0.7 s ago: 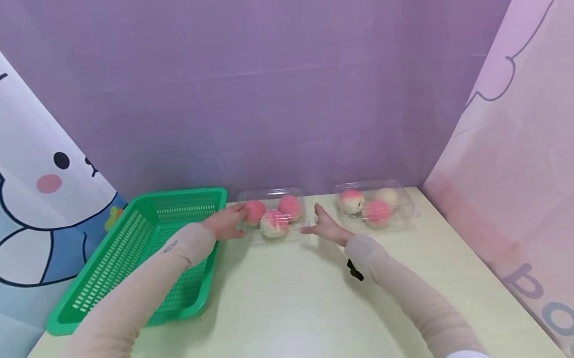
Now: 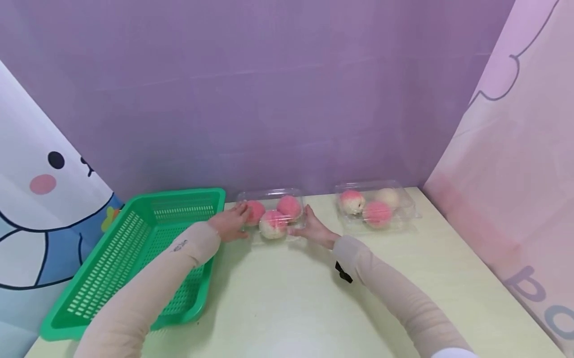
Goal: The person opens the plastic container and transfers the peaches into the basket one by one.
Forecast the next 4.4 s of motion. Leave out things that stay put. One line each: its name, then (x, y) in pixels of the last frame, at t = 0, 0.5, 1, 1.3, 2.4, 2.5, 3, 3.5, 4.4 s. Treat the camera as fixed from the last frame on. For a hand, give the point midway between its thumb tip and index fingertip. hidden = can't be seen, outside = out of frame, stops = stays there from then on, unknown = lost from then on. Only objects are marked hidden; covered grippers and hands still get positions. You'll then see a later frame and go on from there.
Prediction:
left hand: (248, 222) (247, 221) (248, 219) (249, 221) (288, 218) (289, 218) (288, 221) (288, 215) (283, 210)

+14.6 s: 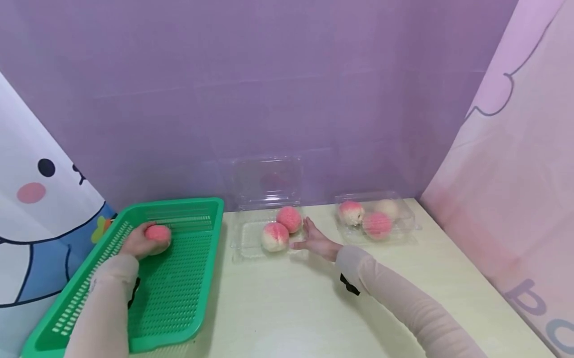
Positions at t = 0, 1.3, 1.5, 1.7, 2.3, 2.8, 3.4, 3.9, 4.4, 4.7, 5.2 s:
left hand: (159, 231) (167, 217) (177, 212) (187, 210) (231, 202) (272, 209) (276, 222) (283, 233) stops

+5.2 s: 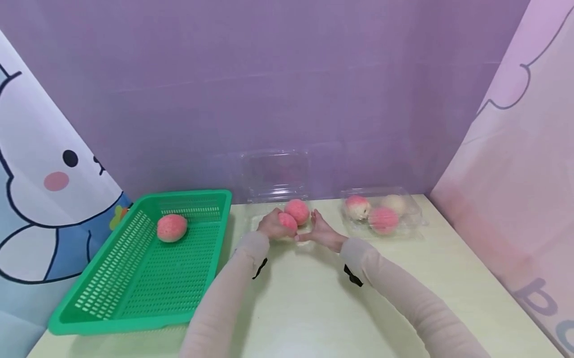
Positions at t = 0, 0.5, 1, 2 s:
pink and cream peach: (286, 225) (287, 216) (291, 202) hidden
left hand: (289, 226) (291, 217) (296, 204) unknown

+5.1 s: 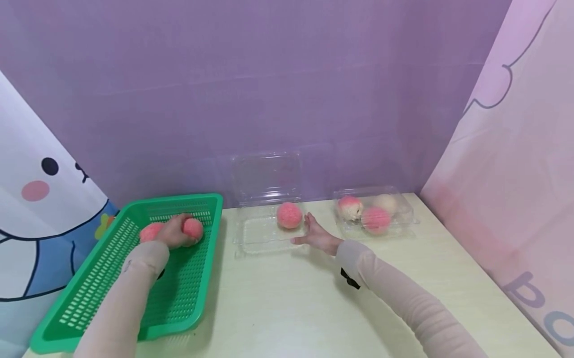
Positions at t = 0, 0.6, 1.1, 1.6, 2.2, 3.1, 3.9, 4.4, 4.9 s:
left hand: (192, 227) (189, 218) (203, 201) (262, 202) (280, 205) (289, 211) stops

